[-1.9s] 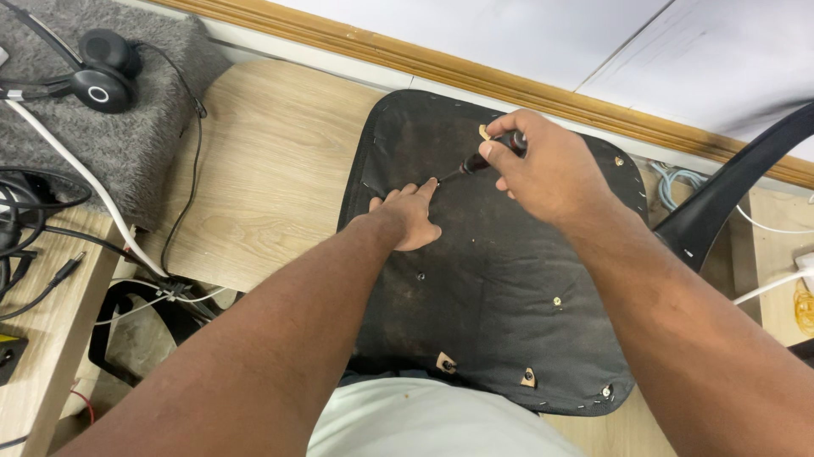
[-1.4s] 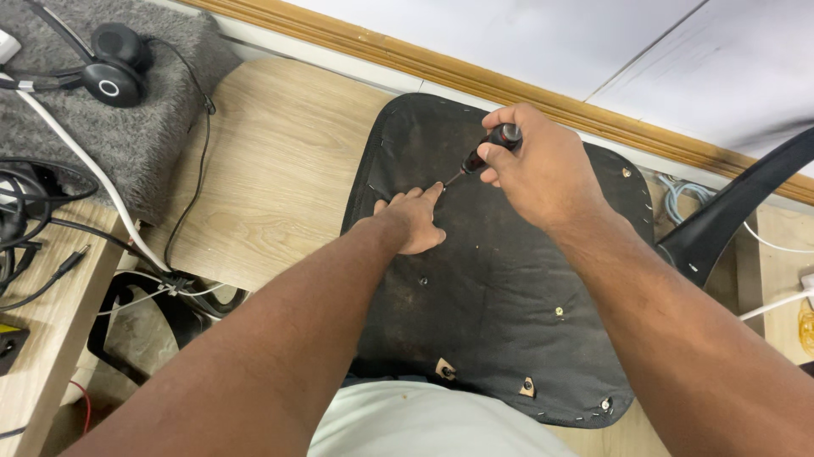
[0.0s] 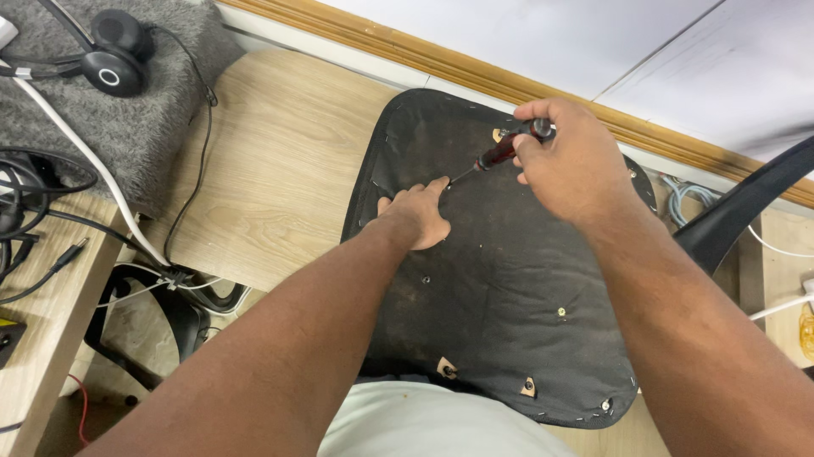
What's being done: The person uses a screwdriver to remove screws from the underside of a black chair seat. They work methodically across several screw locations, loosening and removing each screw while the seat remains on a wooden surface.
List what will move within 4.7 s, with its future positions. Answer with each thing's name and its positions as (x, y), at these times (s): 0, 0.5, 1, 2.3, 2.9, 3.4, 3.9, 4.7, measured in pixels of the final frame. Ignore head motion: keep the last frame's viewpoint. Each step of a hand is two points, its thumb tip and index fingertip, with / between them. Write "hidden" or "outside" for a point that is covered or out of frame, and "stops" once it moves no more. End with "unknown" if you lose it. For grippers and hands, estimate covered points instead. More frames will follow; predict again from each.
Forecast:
red and black screwdriver: (501, 151) (497, 159) (499, 158) (484, 159) (503, 182) (613, 239) (604, 241) (596, 241)
left hand: (433, 229)/(443, 178) (438, 227)/(443, 179) (440, 227)/(442, 180) (441, 224)/(444, 181) (434, 229)/(443, 176) (426, 231)/(432, 174) (484, 285)/(502, 257) (496, 292)/(525, 244)
right hand: (517, 141)/(522, 118) (511, 160)/(511, 139) (505, 145)/(518, 133) (488, 165)/(495, 135) (494, 191)/(512, 168) (615, 235)/(649, 226) (607, 240)/(638, 224) (618, 243)/(645, 219)

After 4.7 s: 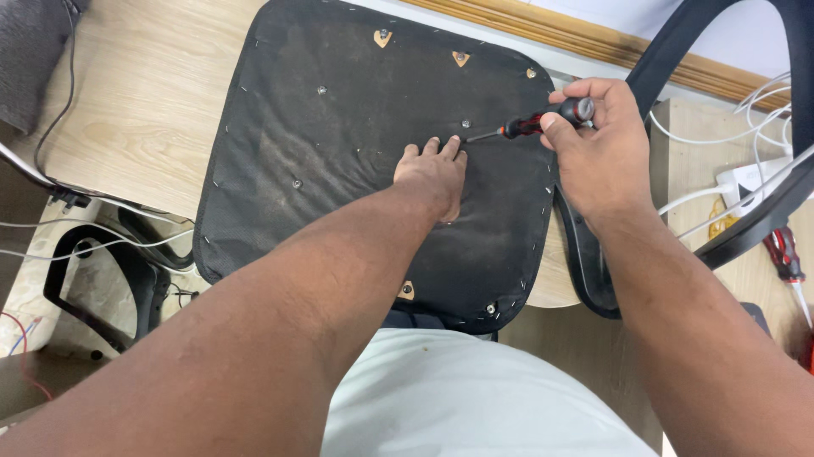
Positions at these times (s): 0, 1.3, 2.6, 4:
red and black screwdriver: (529, 124) (535, 102) (517, 85) (528, 76)
left hand: (439, 200)/(463, 151) (467, 187)/(463, 123) (468, 198)/(466, 137) (465, 195)/(472, 139)
right hand: (549, 122)/(572, 95) (559, 89)/(577, 59) (524, 76)/(522, 51) (553, 62)/(547, 37)

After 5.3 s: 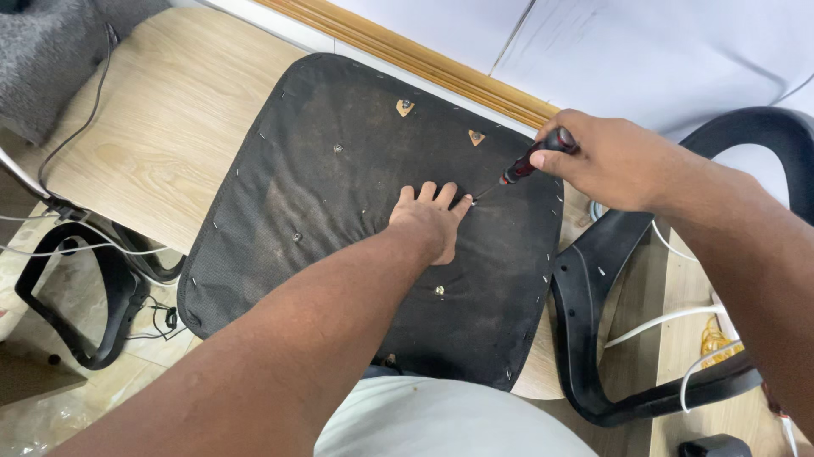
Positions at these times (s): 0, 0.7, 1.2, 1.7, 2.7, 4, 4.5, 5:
red and black screwdriver: (524, 166) (519, 163) (529, 168) (534, 172) (517, 186) (512, 199) (491, 191) (518, 185)
left hand: (431, 248)/(468, 202) (434, 247)/(469, 200) (434, 248)/(467, 204) (432, 253)/(470, 208) (375, 233)/(409, 210) (378, 245)/(383, 225) (376, 244)/(375, 225) (358, 246)/(386, 211)
right hand: (539, 161)/(557, 147) (526, 146)/(558, 124) (544, 149)/(570, 124) (564, 170)/(570, 152) (520, 177)/(522, 169) (492, 208)/(503, 192) (471, 203)/(481, 184) (493, 191)/(506, 185)

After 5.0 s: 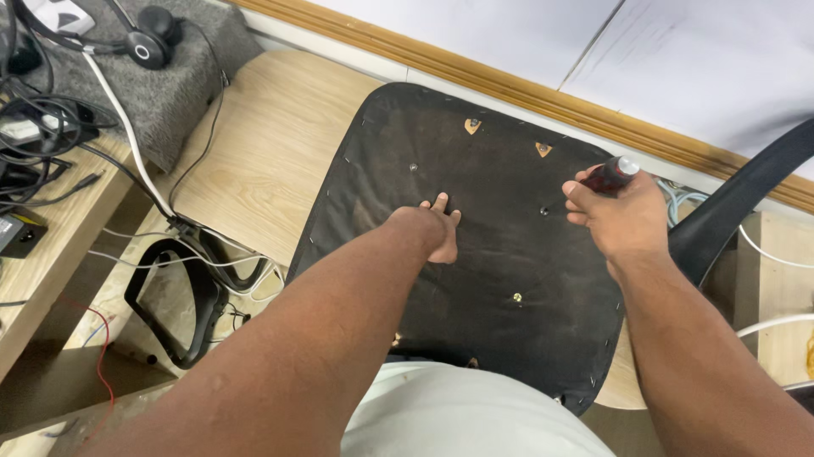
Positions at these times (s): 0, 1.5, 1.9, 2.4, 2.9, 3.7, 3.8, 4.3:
red and black screwdriver: (598, 182) (594, 229) (595, 228) (607, 217) (554, 181) (515, 165) stops
left hand: (429, 246)/(455, 213) (427, 213)/(429, 171) (435, 215)/(440, 169) (435, 219)/(445, 182) (446, 221)/(451, 202) (458, 205)/(454, 191) (458, 205)/(454, 190) (454, 200)/(450, 188)
right hand: (570, 189)/(584, 183) (566, 228)/(581, 218) (568, 230)/(584, 221) (578, 224)/(590, 216) (551, 178)/(558, 170) (526, 157)/(532, 147) stops

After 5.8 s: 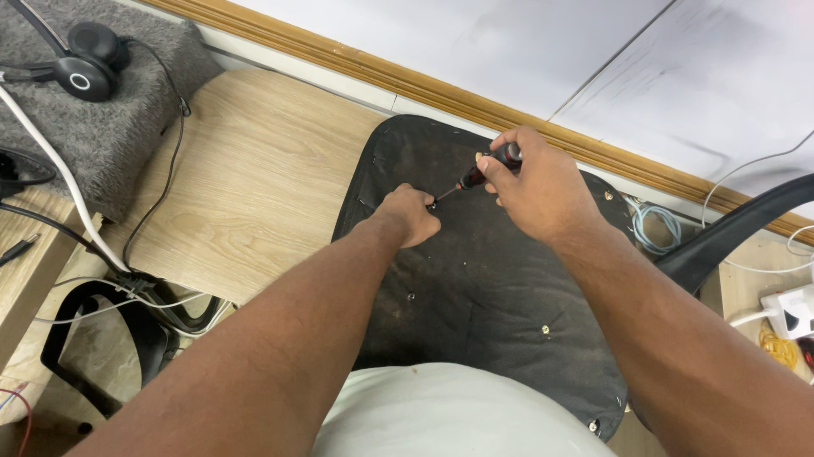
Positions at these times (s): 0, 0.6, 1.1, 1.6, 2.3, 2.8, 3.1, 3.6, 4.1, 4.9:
red and black screwdriver: (477, 175) (475, 176) (477, 176) (464, 177) (476, 178) (468, 180) (472, 183) (471, 176) (470, 176) (498, 181)
left hand: (427, 222)/(431, 198) (427, 223)/(431, 196) (425, 226)/(432, 196) (419, 230)/(431, 195) (422, 239)/(431, 192) (427, 242)/(430, 191) (426, 241)/(430, 193) (426, 240)/(430, 192) (427, 241)/(431, 191) (419, 233)/(427, 194)
right hand: (483, 162)/(497, 153) (483, 169)/(496, 159) (487, 150)/(517, 157) (471, 167)/(486, 149) (481, 145)/(506, 160) (472, 160)/(498, 148) (476, 185)/(474, 180) (476, 176)/(471, 168) (482, 177)/(466, 172) (510, 174)/(526, 160)

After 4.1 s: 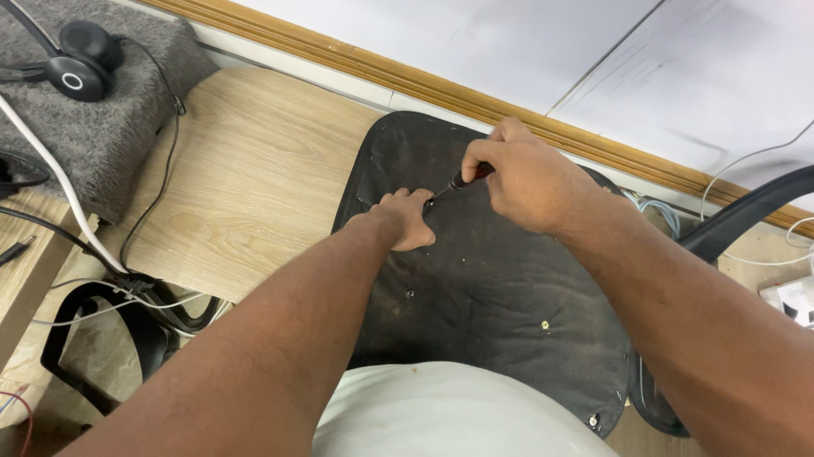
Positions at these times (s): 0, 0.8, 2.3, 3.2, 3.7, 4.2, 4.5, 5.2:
red and black screwdriver: (467, 175) (495, 181) (505, 202) (479, 194) (478, 197) (462, 187) (467, 188) (473, 186)
left hand: (424, 241)/(428, 191) (416, 233)/(424, 194) (423, 213)/(425, 208) (423, 211)/(421, 207) (425, 211)/(424, 204) (426, 218)/(427, 200) stops
right hand: (479, 177)/(463, 172) (506, 173)/(523, 159) (497, 193)/(508, 185) (485, 189)/(491, 183) (493, 168)/(515, 183) (470, 174)/(494, 144) (476, 187)/(487, 177) (492, 194)/(482, 163)

